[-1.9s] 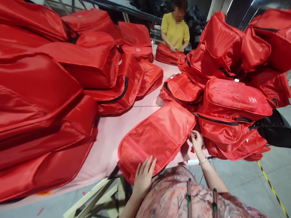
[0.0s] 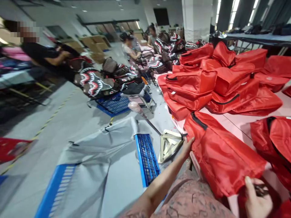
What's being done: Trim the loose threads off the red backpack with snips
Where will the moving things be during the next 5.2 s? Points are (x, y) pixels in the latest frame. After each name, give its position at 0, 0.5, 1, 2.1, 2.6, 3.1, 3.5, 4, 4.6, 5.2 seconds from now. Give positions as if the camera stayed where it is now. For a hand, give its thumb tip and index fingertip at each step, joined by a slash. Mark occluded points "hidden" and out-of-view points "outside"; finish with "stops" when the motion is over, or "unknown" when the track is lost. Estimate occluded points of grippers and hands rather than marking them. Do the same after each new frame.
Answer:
red inside-out backpack: (222, 154) (225, 146) (229, 137) (229, 135) (225, 133) (222, 133) stops
black thread snips: (260, 190) (280, 182) (261, 175) (260, 179) (261, 178) (248, 179) (247, 170) (247, 171) (248, 172) (242, 169)
left hand: (195, 138)/(196, 137) (217, 150)/(219, 145) (209, 150)/(210, 149) (211, 128)/(211, 127) (208, 131)/(207, 131) (209, 131)/(207, 127) (231, 160)/(234, 155) (236, 163)/(239, 163) stops
right hand: (248, 181)/(251, 183) (270, 175)/(269, 177) (254, 169)/(251, 168) (253, 171)/(255, 173) (253, 170)/(253, 172) (237, 172)/(239, 174) (240, 165)/(240, 170) unknown

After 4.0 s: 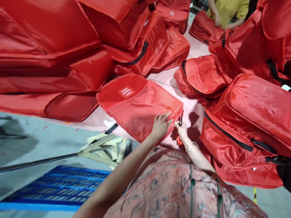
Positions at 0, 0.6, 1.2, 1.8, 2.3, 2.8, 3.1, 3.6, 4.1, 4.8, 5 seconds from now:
black thread snips: (180, 123) (181, 123) (176, 125) (181, 117) (183, 117) (181, 121) (179, 123) (177, 123) (180, 124) (175, 129) (175, 129)

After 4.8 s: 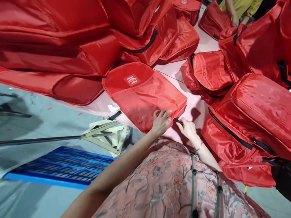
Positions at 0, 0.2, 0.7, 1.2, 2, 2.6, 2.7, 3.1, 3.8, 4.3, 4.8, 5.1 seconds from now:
red inside-out backpack: (145, 96) (145, 96) (145, 96) (146, 96) (147, 96) (139, 99) stops
black thread snips: (178, 121) (178, 121) (181, 118) (184, 115) (185, 114) (173, 119) (172, 118) (171, 118) (172, 118) (172, 118) (175, 122) (160, 129)
right hand: (178, 123)/(179, 122) (177, 123)/(179, 122) (181, 120)/(182, 119) (184, 117)/(184, 115) (186, 116)/(186, 114) (176, 119)/(174, 118) (175, 119)/(174, 117) (174, 118)/(172, 117) (175, 118)/(173, 118) (175, 119)/(173, 118) (176, 124)/(174, 121) (164, 130)/(161, 128)

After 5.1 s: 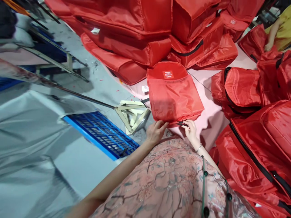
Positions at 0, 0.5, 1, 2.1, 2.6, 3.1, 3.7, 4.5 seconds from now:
black thread snips: (182, 124) (175, 123) (173, 123) (175, 123) (179, 123) (176, 125) (174, 125) (190, 119)
left hand: (165, 126)/(168, 123) (164, 122)/(165, 123) (164, 123)/(164, 123) (164, 123)/(165, 123) (165, 126)/(167, 125) (165, 126)/(167, 126) (166, 126)/(167, 126) (150, 123)/(150, 121)
right hand: (185, 125)/(183, 123) (179, 124)/(176, 124) (177, 124)/(175, 124) (177, 124)/(174, 124) (180, 125)/(180, 123) (178, 126)/(176, 125) (177, 126)/(176, 125) (188, 120)/(189, 118)

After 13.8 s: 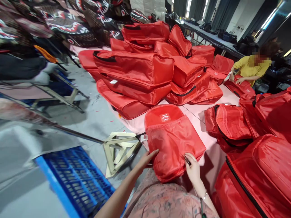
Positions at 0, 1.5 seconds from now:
black thread snips: (187, 160) (190, 169)
left hand: (159, 149)/(157, 153) (163, 154)/(160, 156)
right hand: (187, 162)/(184, 155) (189, 170)/(186, 163)

